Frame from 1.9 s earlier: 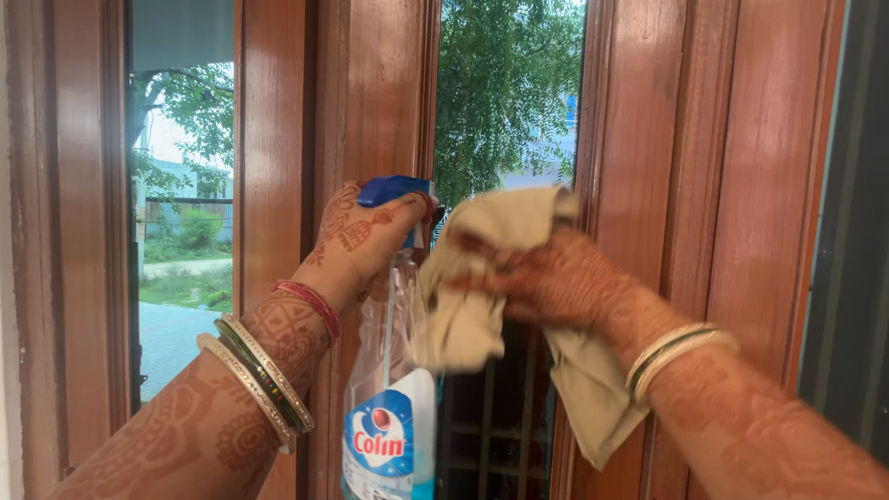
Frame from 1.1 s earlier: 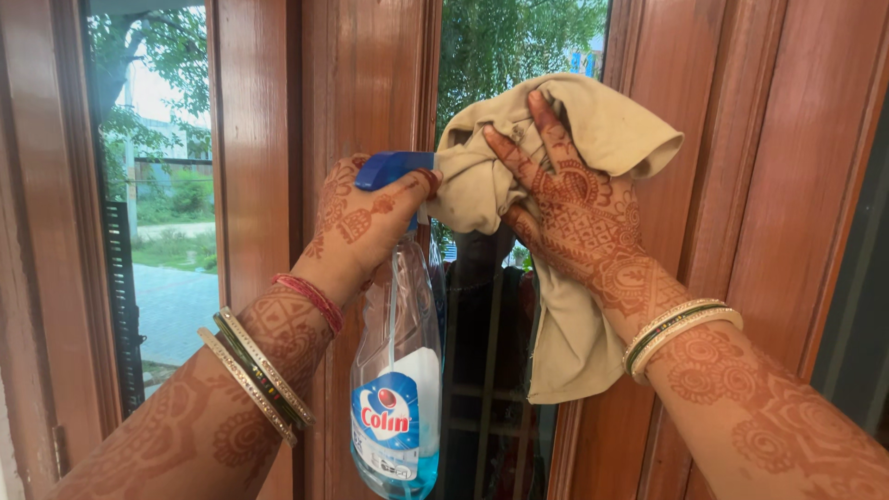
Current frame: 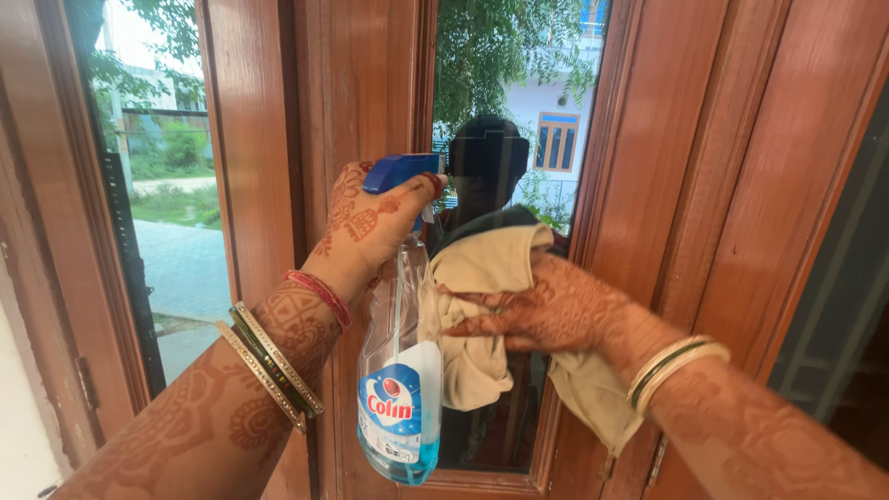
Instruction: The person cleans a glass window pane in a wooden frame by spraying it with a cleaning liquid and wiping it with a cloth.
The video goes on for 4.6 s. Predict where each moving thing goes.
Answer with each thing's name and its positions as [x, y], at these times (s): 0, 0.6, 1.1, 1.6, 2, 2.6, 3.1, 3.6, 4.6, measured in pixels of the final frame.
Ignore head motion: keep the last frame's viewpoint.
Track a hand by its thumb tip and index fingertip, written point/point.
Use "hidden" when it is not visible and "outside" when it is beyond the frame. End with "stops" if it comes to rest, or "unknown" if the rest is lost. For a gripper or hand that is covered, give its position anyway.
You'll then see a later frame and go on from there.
Colin spray bottle: [400, 326] [407, 342] [412, 355] [415, 395] [429, 395] [428, 372] [425, 364] [426, 369] [421, 424]
beige cloth: [511, 312] [568, 202] [548, 262] [504, 332] [553, 332] [526, 305] [542, 300] [525, 330] [508, 411]
left hand: [442, 178]/[418, 187] [443, 199]/[409, 192] [446, 217]/[426, 212] [471, 258]/[478, 252] [473, 257]/[485, 256] [471, 239]/[459, 236] [469, 240]/[459, 236] [469, 261]/[455, 243] [458, 328]/[453, 325]
right hand: [495, 351]/[445, 336] [528, 212]/[498, 146] [511, 292]/[472, 228] [509, 285]/[500, 233] [539, 255]/[562, 196] [590, 193]/[573, 174] [537, 130]/[551, 120] [511, 200]/[540, 138] [489, 311]/[525, 261]

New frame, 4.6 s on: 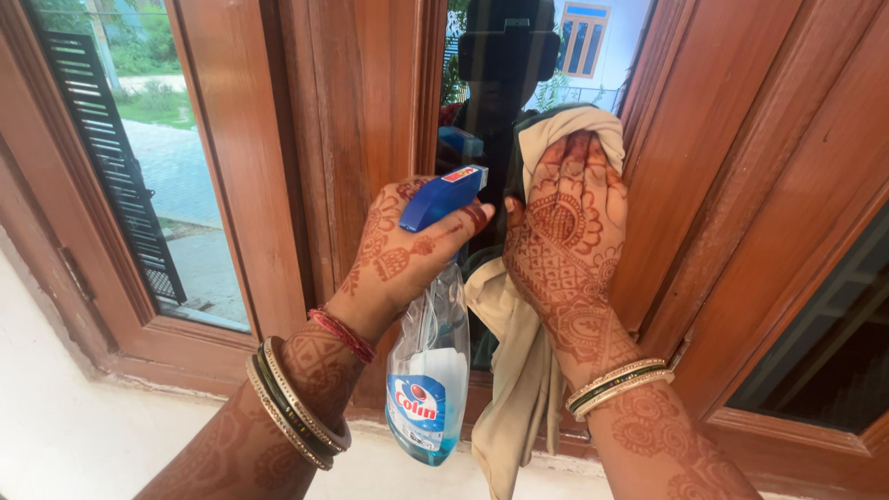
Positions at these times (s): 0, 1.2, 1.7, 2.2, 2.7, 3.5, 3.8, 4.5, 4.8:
Colin spray bottle: [432, 322] [396, 375] [378, 397] [344, 410] [324, 422] [360, 441] [363, 455] [402, 480] [433, 474]
beige cloth: [528, 312] [504, 381] [484, 402] [456, 401] [418, 412] [433, 459] [439, 470] [472, 469] [519, 471]
left hand: [479, 215]/[473, 212] [425, 297]/[417, 264] [418, 327]/[410, 287] [395, 348]/[398, 306] [380, 355]/[393, 309] [412, 366]/[406, 346] [413, 383]/[410, 353] [441, 395]/[428, 370] [460, 400]/[441, 360]
right hand: [513, 202]/[563, 139] [498, 288]/[541, 241] [494, 323]/[524, 280] [478, 313]/[480, 257] [421, 314]/[422, 282] [436, 383]/[439, 350] [428, 399]/[428, 363] [468, 407]/[450, 383] [522, 417]/[501, 390]

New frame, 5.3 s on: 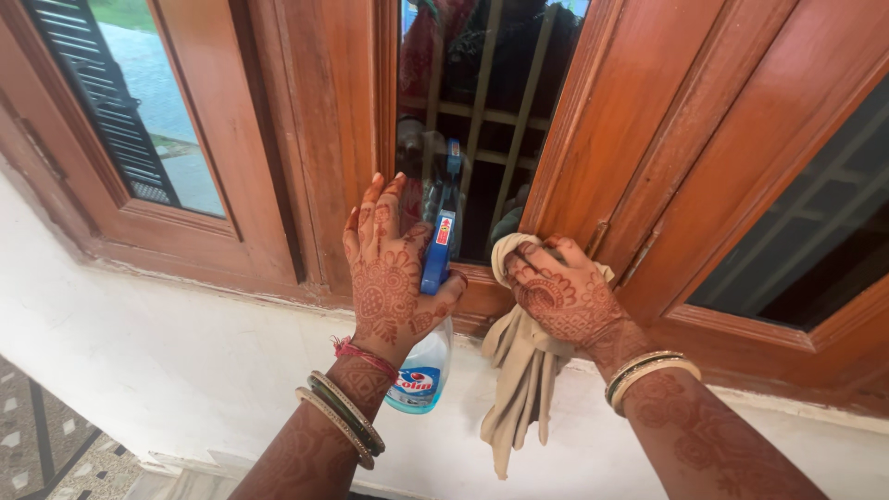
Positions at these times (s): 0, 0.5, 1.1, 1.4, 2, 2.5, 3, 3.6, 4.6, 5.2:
Colin spray bottle: [428, 344] [421, 326] [397, 233] [385, 202] [401, 70] [428, 29] [491, 21] outside outside outside
beige cloth: [528, 347] [536, 304] [551, 188] [525, 138] [526, 8] outside outside outside outside outside
left hand: [453, 281]/[437, 245] [448, 253]/[428, 199] [431, 154]/[417, 104] [421, 121]/[410, 70] outside outside outside outside outside outside
right hand: [530, 296]/[511, 263] [536, 236]/[527, 201] [583, 20]/outside outside outside outside outside outside outside outside

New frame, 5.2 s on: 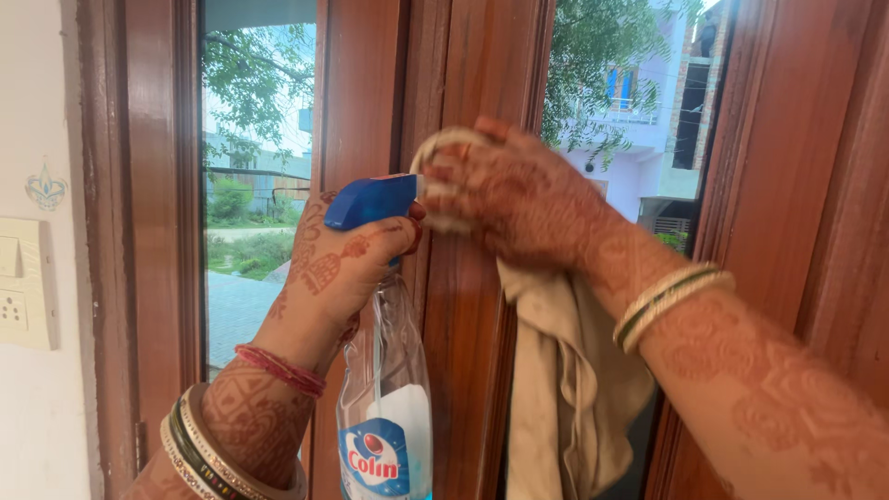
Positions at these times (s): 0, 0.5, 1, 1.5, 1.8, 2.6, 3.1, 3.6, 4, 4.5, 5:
Colin spray bottle: [383, 361] [205, 409] [237, 445] [423, 417] [511, 409] [577, 411] [511, 436] [390, 487] outside outside outside
beige cloth: [549, 326] [399, 322] [374, 396] [550, 368] [605, 337] [650, 393] [592, 352] [496, 484] outside outside outside
left hand: [408, 225]/[416, 202] [249, 262]/[269, 227] [277, 304]/[279, 293] [430, 293]/[432, 266] [515, 298]/[513, 275] [583, 308]/[574, 282] [523, 325]/[519, 293] [416, 350]/[424, 327] [389, 379]/[402, 336] [512, 452]/[525, 394] [583, 452]/[595, 388]
right hand: [478, 226]/[423, 203] [285, 180]/[296, 98] [278, 285]/[288, 232] [495, 293]/[451, 236] [541, 250]/[560, 163] [598, 331]/[573, 297] [558, 261]/[585, 178] [467, 397]/[435, 343] [524, 384]/[503, 330] [742, 340]/[766, 306] outside

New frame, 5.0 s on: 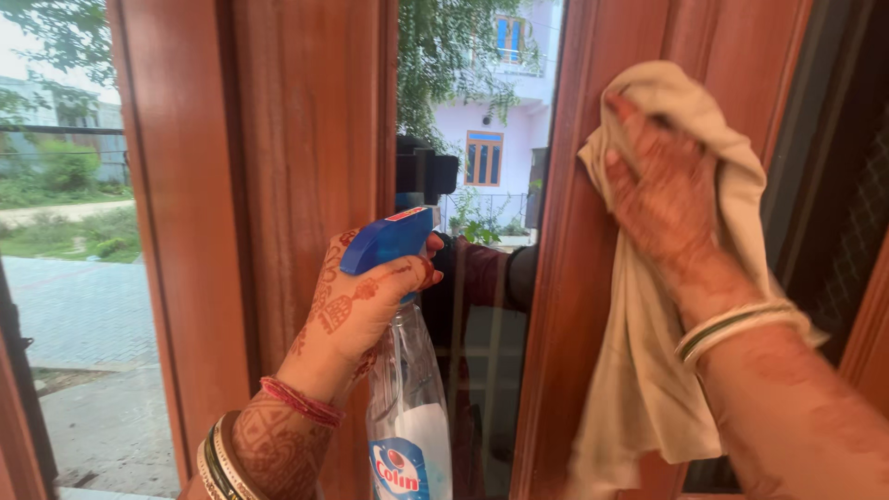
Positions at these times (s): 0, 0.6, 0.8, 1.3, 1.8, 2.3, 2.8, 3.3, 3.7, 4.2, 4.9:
Colin spray bottle: [406, 375] [439, 374] [439, 372] [440, 367] [436, 366] [399, 404] [391, 437] [386, 473] outside outside outside
beige cloth: [660, 285] [624, 301] [624, 252] [615, 217] [567, 230] [553, 235] [534, 302] [524, 354] [512, 404] [518, 460] outside
left hand: [421, 259]/[429, 220] [464, 263]/[469, 227] [469, 262]/[476, 232] [474, 259]/[477, 243] [465, 255]/[467, 226] [421, 291]/[425, 270] [413, 333]/[417, 316] [415, 371]/[418, 350] [406, 412]/[412, 393] [414, 455]/[415, 429] outside/[464, 461]
right hand: [613, 140]/[616, 91] [550, 229]/[528, 188] [551, 170]/[533, 117] [559, 46]/outside [534, 37]/outside [492, 119]/[517, 61] [463, 234]/[484, 179] [462, 296]/[478, 247] [464, 341]/[480, 289] [487, 387]/[495, 345] [494, 450]/[480, 419]

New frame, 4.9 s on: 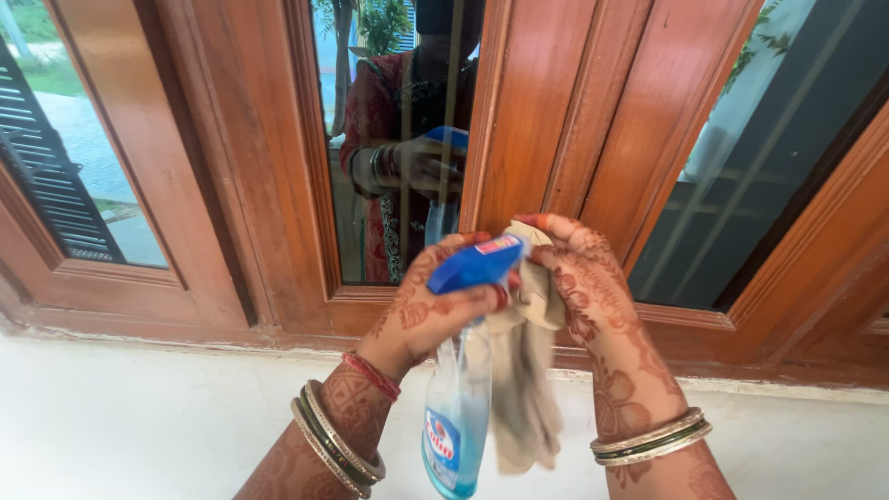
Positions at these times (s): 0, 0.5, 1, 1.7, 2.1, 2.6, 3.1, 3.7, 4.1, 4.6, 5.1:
Colin spray bottle: [461, 368] [429, 411] [400, 369] [407, 363] [415, 358] [434, 332] [437, 314] [433, 344] [426, 359] [389, 380] [354, 368]
beige cloth: [522, 340] [496, 244] [487, 300] [463, 296] [547, 271] [607, 121] [524, 221] [519, 251] [509, 294] [495, 345] [428, 371]
left hand: [493, 292]/[500, 251] [473, 338]/[475, 296] [410, 286]/[438, 253] [409, 271]/[439, 226] [415, 279]/[443, 227] [442, 259]/[451, 224] [453, 250]/[461, 231] [457, 277]/[454, 256] [450, 299]/[445, 275] [417, 313]/[413, 290] [385, 305]/[381, 282]
right hand: [527, 248]/[516, 224] [551, 184]/[547, 132] [539, 269]/[534, 234] [461, 386]/[445, 291] [519, 258]/[573, 205] [550, 160]/[639, 85] [497, 252]/[519, 206] [506, 273]/[515, 256] [501, 322]/[501, 310] [488, 383]/[503, 339] [421, 387]/[425, 350]

